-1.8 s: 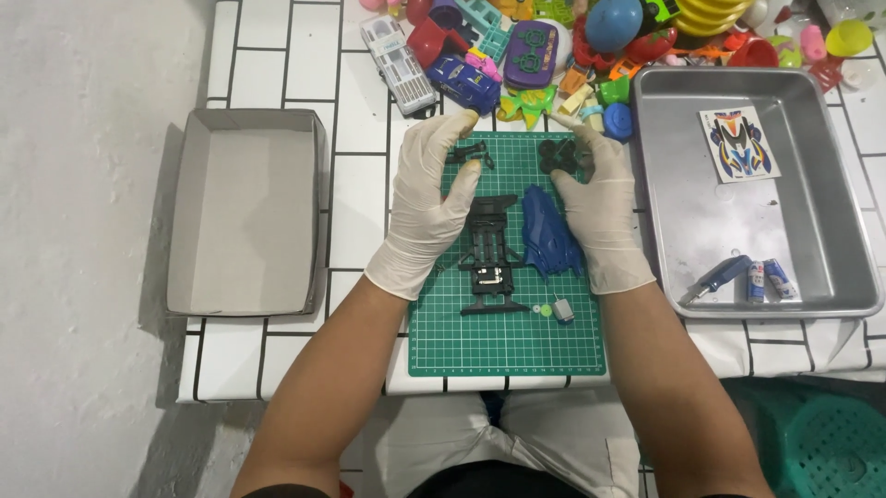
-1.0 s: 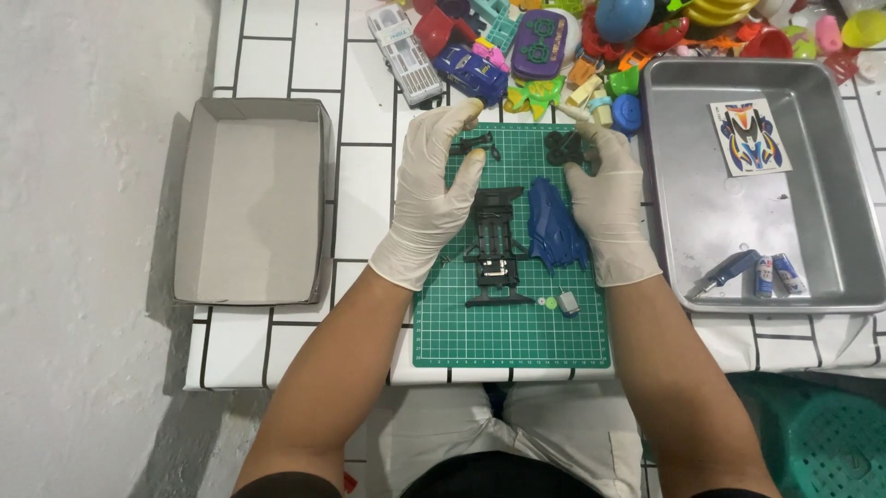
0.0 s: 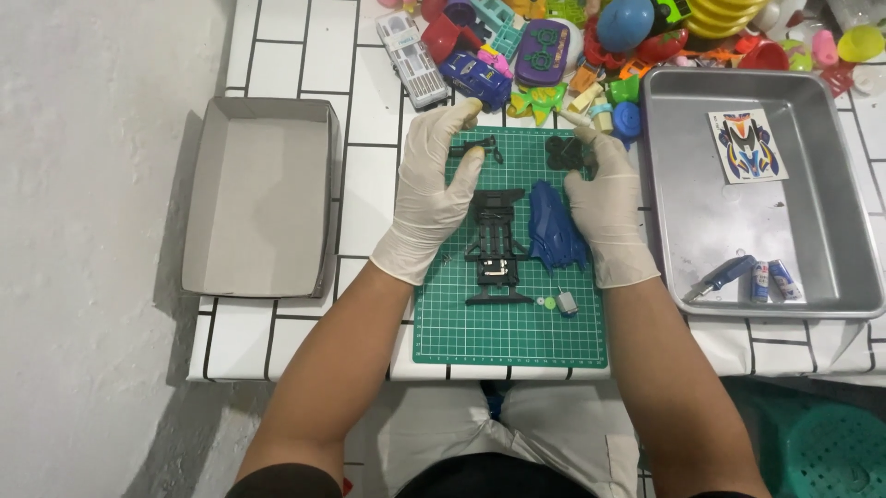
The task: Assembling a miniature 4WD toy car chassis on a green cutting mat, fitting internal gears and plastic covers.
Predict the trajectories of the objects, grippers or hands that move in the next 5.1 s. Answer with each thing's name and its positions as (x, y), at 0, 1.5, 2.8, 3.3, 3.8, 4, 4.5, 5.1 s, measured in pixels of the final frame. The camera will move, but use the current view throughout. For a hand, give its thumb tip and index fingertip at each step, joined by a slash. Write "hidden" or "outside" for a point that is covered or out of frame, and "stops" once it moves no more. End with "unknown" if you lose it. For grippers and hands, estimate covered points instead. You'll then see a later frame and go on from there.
black plastic gear cover: (458, 151) hidden (453, 145) (525, 181) (519, 185) (520, 183) (496, 198) (499, 207)
left hand: (477, 145)/(477, 100) (491, 214)/(485, 134) (448, 148)/(447, 141) (512, 189)/(519, 151) (511, 185)/(516, 160) (505, 180)/(510, 163) (487, 205)/(491, 189) (489, 218)/(488, 206)
right hand: (573, 175)/(579, 130) (595, 183)/(573, 118) (607, 183)/(643, 107) (535, 178)/(549, 159) (530, 186)/(540, 182) (527, 189)/(539, 172) (510, 201)/(509, 186) (509, 214)/(506, 202)

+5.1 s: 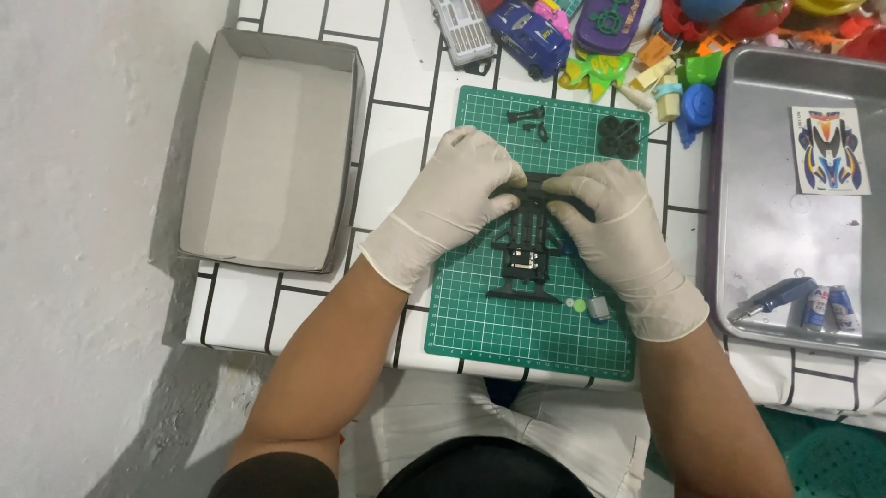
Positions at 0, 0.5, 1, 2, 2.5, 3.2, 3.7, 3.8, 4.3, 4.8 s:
black toy car chassis: (527, 235) (527, 235) (527, 235) (530, 215) (558, 199) (568, 198) (570, 198) (569, 199) stops
black plastic gear cover: (534, 191) (532, 192) (533, 191) (541, 178) (568, 162) (572, 178) hidden hidden hidden hidden
left hand: (522, 203)/(522, 188) (518, 201)/(517, 187) (516, 198)/(514, 188) (528, 171)/(515, 177) (556, 172)/(538, 151) (547, 187)/(540, 154) (557, 191)/(554, 155) (557, 186)/(557, 151) (549, 179)/(551, 154) (552, 178)/(554, 150)
right hand: (546, 201)/(545, 187) (544, 202)/(544, 188) (548, 199)/(544, 188) (557, 185)/(552, 172) (590, 168)/(595, 152) (590, 189)/(611, 167) (595, 192)/(612, 179) (593, 192)/(612, 179) (586, 188)/(602, 178) (575, 195)/(593, 179)

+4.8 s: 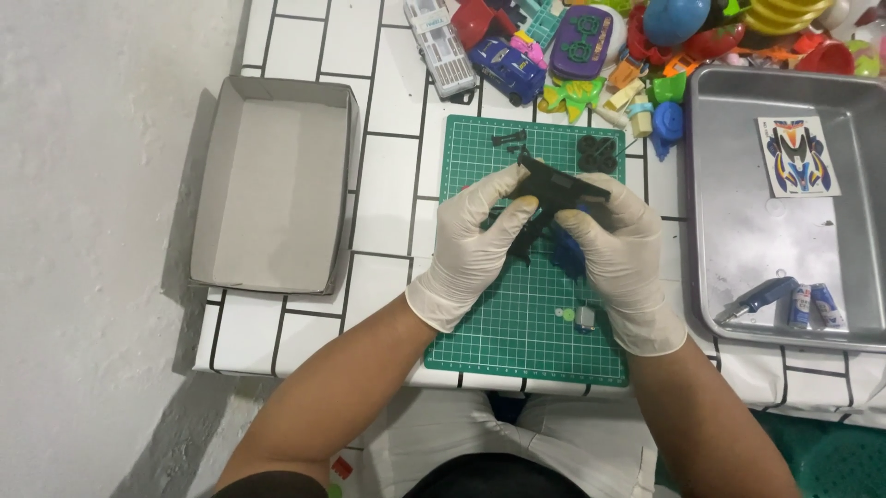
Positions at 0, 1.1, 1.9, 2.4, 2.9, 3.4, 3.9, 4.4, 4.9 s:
black toy car chassis: (545, 212) (542, 218) (577, 221) (560, 232) (541, 222) (527, 234) stops
left hand: (534, 196)/(534, 170) (528, 193)/(532, 177) (550, 198)/(556, 179) (550, 202)/(546, 176) (530, 180)/(527, 181) (536, 186)/(527, 186) (537, 187)/(529, 187) (525, 182)/(521, 181) (536, 186)/(531, 180)
right hand: (559, 211)/(574, 194) (561, 208)/(573, 200) (557, 187)/(570, 165) (563, 190)/(573, 174) (566, 188)/(577, 174) (540, 215)/(544, 178) (551, 209)/(548, 182) (551, 205)/(555, 179) (539, 199)/(547, 184)

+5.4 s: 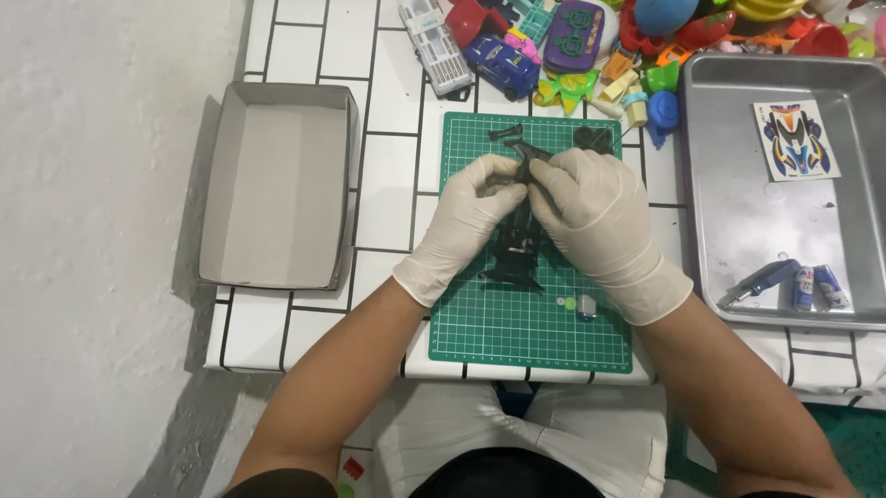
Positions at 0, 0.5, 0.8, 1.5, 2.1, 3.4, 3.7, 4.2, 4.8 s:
black toy car chassis: (518, 224) (517, 225) (515, 226) (513, 233) (514, 236) (521, 197) (520, 200) (498, 186) (483, 178)
black plastic gear cover: hidden hidden hidden hidden hidden (526, 158) (528, 161) (497, 147) (477, 135)
left hand: (532, 188)/(526, 168) (530, 189)/(524, 170) (530, 188)/(523, 172) (535, 194)/(527, 176) (538, 196)/(531, 180) (512, 169)/(509, 149) (513, 165)/(510, 152) (483, 158)/(481, 149) (469, 149)/(468, 141)
right hand: (533, 178)/(538, 165) (530, 180)/(533, 164) (534, 166)/(539, 161) (534, 190)/(524, 173) (532, 192)/(526, 168) (551, 176)/(564, 140) (548, 177)/(557, 143) (518, 212)/(519, 184) (497, 239)/(500, 170)

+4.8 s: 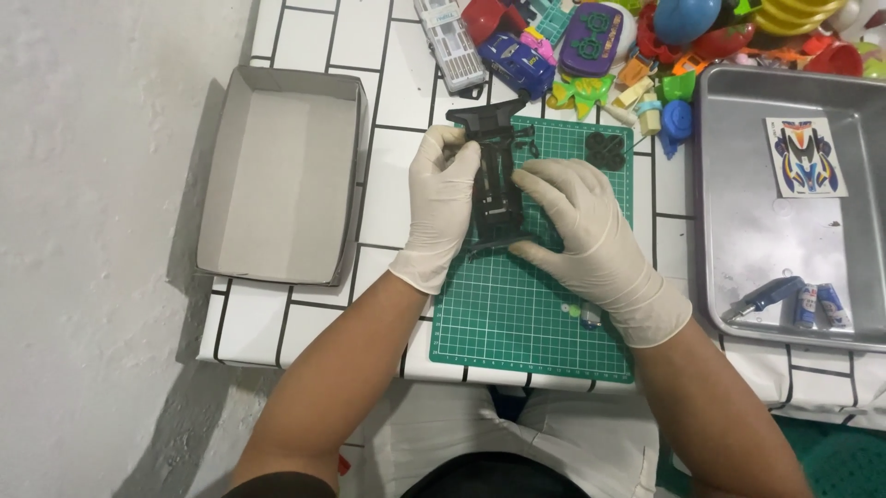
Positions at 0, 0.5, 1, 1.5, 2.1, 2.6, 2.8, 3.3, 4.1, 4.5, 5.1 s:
black toy car chassis: (494, 180) (527, 179) (524, 235) (516, 230) stops
black plastic gear cover: (490, 136) (527, 135) (527, 201) (519, 197) (519, 197) (519, 197) (519, 197) (519, 197) (519, 197) hidden hidden
left hand: (482, 150)/(482, 141) (480, 133)/(485, 113) (493, 188)/(486, 131) (490, 187)/(486, 135) (485, 154)/(480, 153) (508, 151)/(508, 136) (528, 164)/(522, 151) (527, 160)/(522, 157) (517, 214)/(515, 139) (512, 215)/(522, 138) (512, 217)/(528, 127)
right hand: (506, 243)/(515, 173) (537, 250)/(564, 161) (532, 301)/(552, 230) (525, 295)/(542, 231) (538, 155)/(534, 140) (530, 137)/(525, 138) (529, 158)/(518, 157) (530, 160)/(528, 148) (540, 188)/(536, 184) (537, 194)/(535, 192) (536, 194)/(539, 195)

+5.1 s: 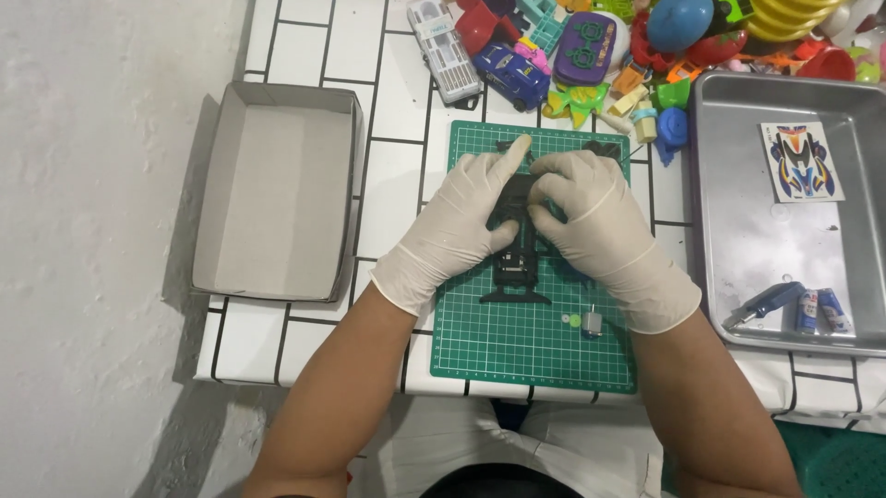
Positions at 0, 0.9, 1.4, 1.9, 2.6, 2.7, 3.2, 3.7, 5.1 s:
left hand: (510, 228)/(524, 138) (515, 230)/(529, 143) (514, 229)/(527, 141) (513, 229)/(523, 146) (503, 208)/(523, 153) (505, 208)/(524, 153) (501, 205)/(524, 156) (503, 205)/(525, 153) (549, 206)/(552, 165)
right hand: (534, 204)/(536, 205) (533, 208)/(536, 204) (529, 219)/(528, 201) (525, 220)/(527, 204) (518, 223)/(523, 208) (519, 222)/(522, 207) (518, 220)/(522, 207) (526, 214)/(521, 198) (578, 196)/(532, 175)

